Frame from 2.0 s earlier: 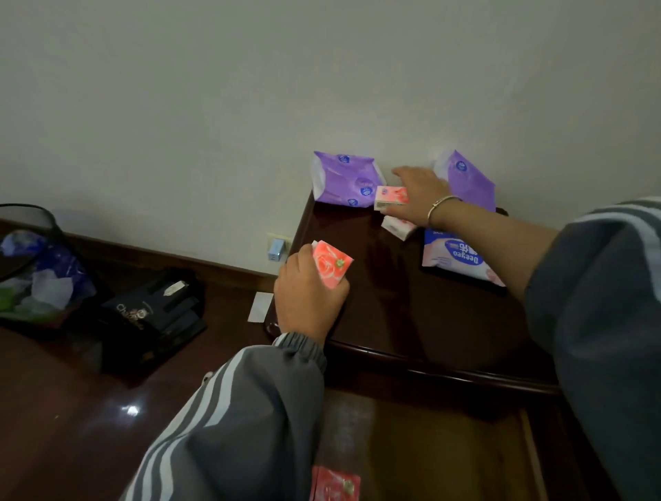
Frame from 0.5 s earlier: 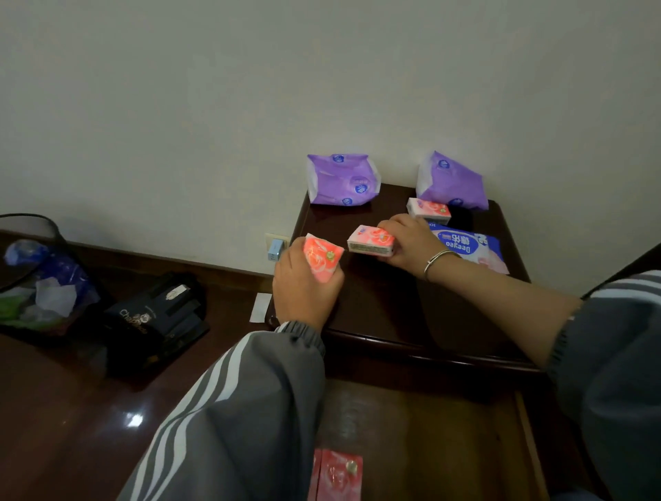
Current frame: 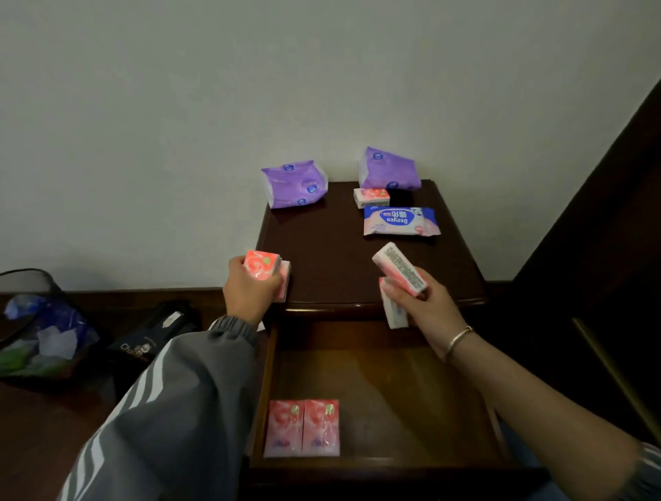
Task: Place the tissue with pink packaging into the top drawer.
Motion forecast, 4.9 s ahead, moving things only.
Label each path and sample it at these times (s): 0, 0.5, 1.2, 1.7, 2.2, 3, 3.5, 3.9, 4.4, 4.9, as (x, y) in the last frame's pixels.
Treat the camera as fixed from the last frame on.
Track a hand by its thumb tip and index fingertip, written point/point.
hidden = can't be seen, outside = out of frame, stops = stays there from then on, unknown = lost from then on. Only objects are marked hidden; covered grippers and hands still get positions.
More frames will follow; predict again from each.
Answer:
pink pocket tissue pack: (261, 264) (228, 352) (270, 400) (220, 380) (221, 381) (231, 378) (274, 354) (295, 353) (297, 375) (297, 376)
pink pocket tissue pack: (282, 281) (260, 362) (258, 372) (256, 379) (257, 381) (265, 383) (323, 369) (343, 355) (325, 374) (322, 377)
pink pocket tissue pack: (400, 269) (369, 356) (363, 372) (354, 375) (326, 378) (322, 383) (322, 383) (322, 383) hidden hidden
pink pocket tissue pack: (393, 305) (390, 414) (270, 386) (270, 386) (270, 386) (270, 386) hidden hidden hidden hidden
left hand: (281, 266)/(252, 261) (254, 359)/(235, 358) (294, 399)/(263, 387) (246, 375)/(226, 370) (246, 373)/(226, 371) (258, 376)/(236, 370) (298, 349)/(281, 359) (307, 349)/(278, 326) (293, 373)/(296, 347) (295, 383)/(293, 352)
right hand: (380, 285)/(388, 263) (363, 382)/(369, 353) (339, 386)/(350, 357) (354, 377)/(361, 353) (318, 355)/(328, 335) (295, 349)/(292, 353) (331, 380)/(326, 353) (345, 339)/(340, 329) (325, 356)/(327, 342) (318, 368)/(328, 342)

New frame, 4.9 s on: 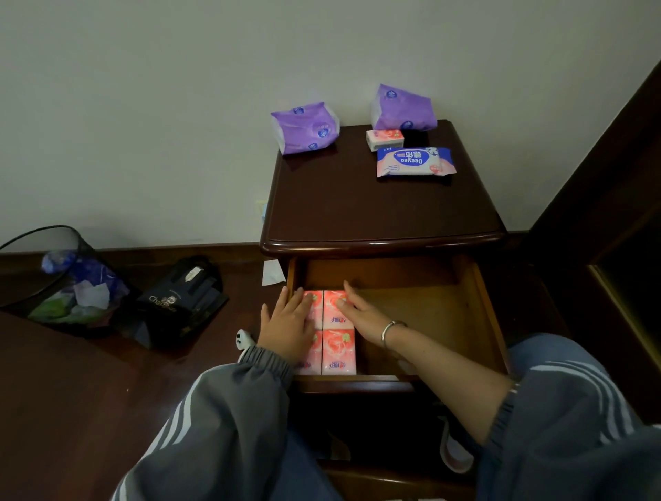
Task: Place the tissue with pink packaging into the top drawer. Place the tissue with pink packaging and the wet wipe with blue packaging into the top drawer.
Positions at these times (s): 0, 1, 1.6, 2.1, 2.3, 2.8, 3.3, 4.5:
pink pocket tissue pack: hidden hidden hidden hidden (295, 117) (295, 117) (297, 122) (340, 137)
pink pocket tissue pack: (384, 139) (384, 139) (384, 139) (384, 139) (384, 139) (384, 139) (389, 133) (404, 126)
crumpled purple tissue pack: (306, 128) (306, 128) (306, 126) (288, 118) (327, 168) (350, 181) stops
left hand: (313, 314)/(310, 288) (300, 209)/(305, 189) (295, 155)/(294, 144) (283, 147)/(280, 146) (321, 194)/(317, 196) (299, 155)/(297, 152) (292, 134)/(285, 115) (337, 141)/(345, 140)
right hand: (334, 299)/(343, 278) (428, 196)/(443, 181) (428, 200)/(444, 182) (429, 199)/(444, 183) (430, 199)/(445, 183) (434, 195)/(442, 181) (374, 140)/(367, 132) (407, 111)/(400, 117)

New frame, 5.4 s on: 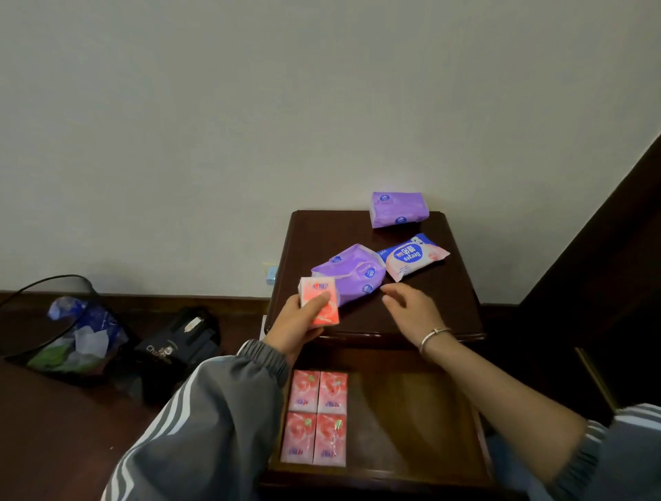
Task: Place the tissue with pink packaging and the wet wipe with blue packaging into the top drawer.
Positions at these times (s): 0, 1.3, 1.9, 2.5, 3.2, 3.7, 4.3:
pink pocket tissue pack: (319, 300) (295, 297) (321, 368) (338, 391) (374, 408) (368, 437) (361, 439)
blue wet wipe pack: (413, 256) (451, 287) (425, 411) (432, 421) stops
left hand: (327, 294)/(326, 295) (306, 293)/(294, 295) (335, 364)/(325, 363) (349, 386)/(340, 384) (331, 392)/(318, 379) (292, 412)/(279, 403) (292, 413)/(285, 406)
right hand: (385, 297)/(381, 289) (436, 294)/(460, 279) (406, 408)/(442, 387) (417, 435)/(415, 399) (378, 412)/(386, 400) (368, 441)/(368, 436) (366, 433)/(361, 438)

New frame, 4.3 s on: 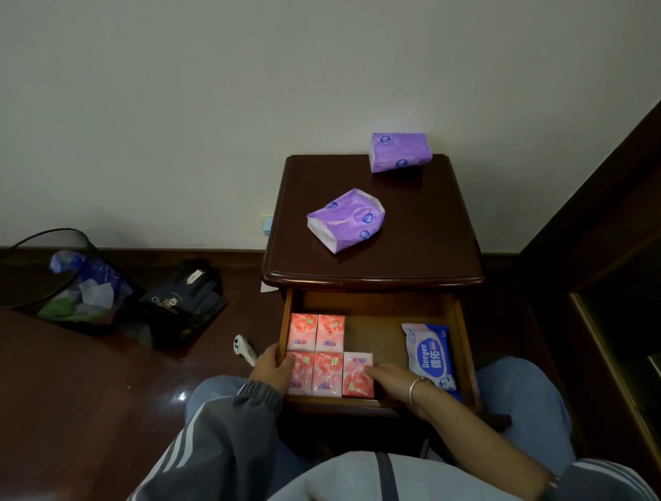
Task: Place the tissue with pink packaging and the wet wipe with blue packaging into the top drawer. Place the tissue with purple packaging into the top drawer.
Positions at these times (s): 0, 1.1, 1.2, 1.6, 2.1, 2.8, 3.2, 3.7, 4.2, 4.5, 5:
crumpled purple tissue pack: (346, 220) (346, 220) (346, 220) (346, 220) (347, 223) (334, 205) (329, 243) (266, 311) (256, 326) (273, 316) (287, 310)
rectangular purple tissue pack: (400, 151) (400, 151) (400, 151) (400, 151) (400, 151) (412, 192) (438, 257) (411, 336) (371, 319) (360, 318) (367, 321)
left hand: (291, 352)/(285, 347) (285, 329)/(274, 321) (289, 304)/(278, 295) (320, 221)/(303, 211) (317, 213)/(316, 214) (304, 207)/(302, 210) (307, 256)/(291, 243) (241, 325)/(231, 305) (232, 342)/(224, 323) (250, 331)/(242, 313) (264, 322)/(255, 305)
right hand: (361, 369)/(357, 374) (385, 326)/(380, 318) (407, 303)/(405, 292) (433, 219)/(437, 213) (426, 154)/(443, 153) (432, 200)/(434, 195) (459, 285)/(458, 266) (432, 358)/(429, 359) (386, 326)/(388, 327) (373, 320)/(372, 322) (378, 337)/(382, 334)

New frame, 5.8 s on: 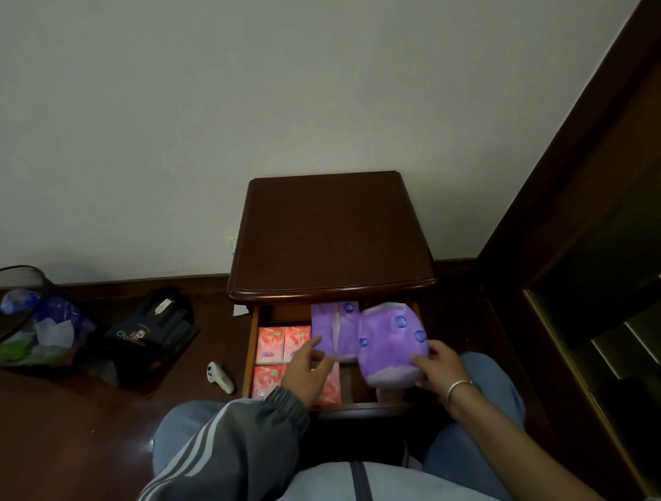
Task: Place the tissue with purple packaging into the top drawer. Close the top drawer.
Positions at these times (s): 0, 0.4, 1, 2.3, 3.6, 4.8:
crumpled purple tissue pack: (391, 344) (388, 332) (385, 325) (379, 311) (378, 310) hidden
wooden top drawer: (338, 358) (338, 358) (338, 358) (338, 358) (336, 357) (334, 302)
left hand: (331, 354)/(321, 337) (279, 356)/(269, 337) (346, 368)/(345, 340) (342, 369)/(336, 344) (292, 447)/(285, 355) (286, 313)/(273, 273)
right hand: (411, 358)/(410, 350) (404, 337)/(401, 337) (385, 364)/(390, 332) (377, 342)/(381, 319) (402, 432)/(399, 348) (385, 304)/(395, 268)

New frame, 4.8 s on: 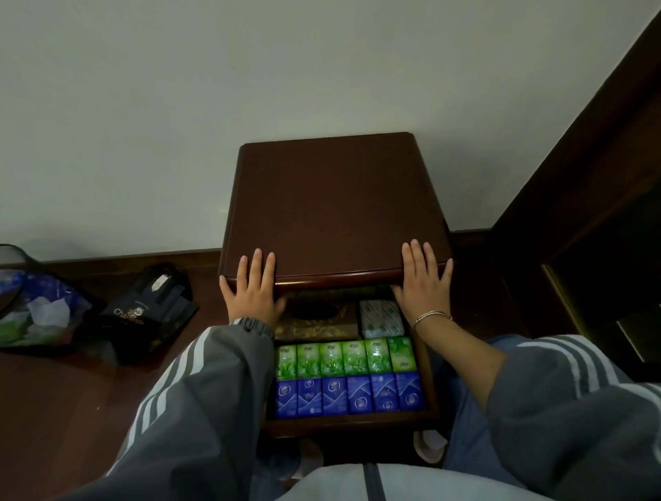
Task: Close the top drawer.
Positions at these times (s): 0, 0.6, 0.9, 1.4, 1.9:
wooden lower drawer: (349, 367) (346, 362) (347, 363) (343, 327) (342, 311)
left hand: (285, 300)/(269, 256) (296, 402)/(312, 420) (289, 406)/(308, 428) (270, 343)/(301, 354) (270, 308)/(295, 313)
right hand: (395, 289)/(408, 249) (393, 413)/(375, 426) (411, 404)/(389, 426) (416, 333)/(382, 347) (414, 306)/(386, 307)

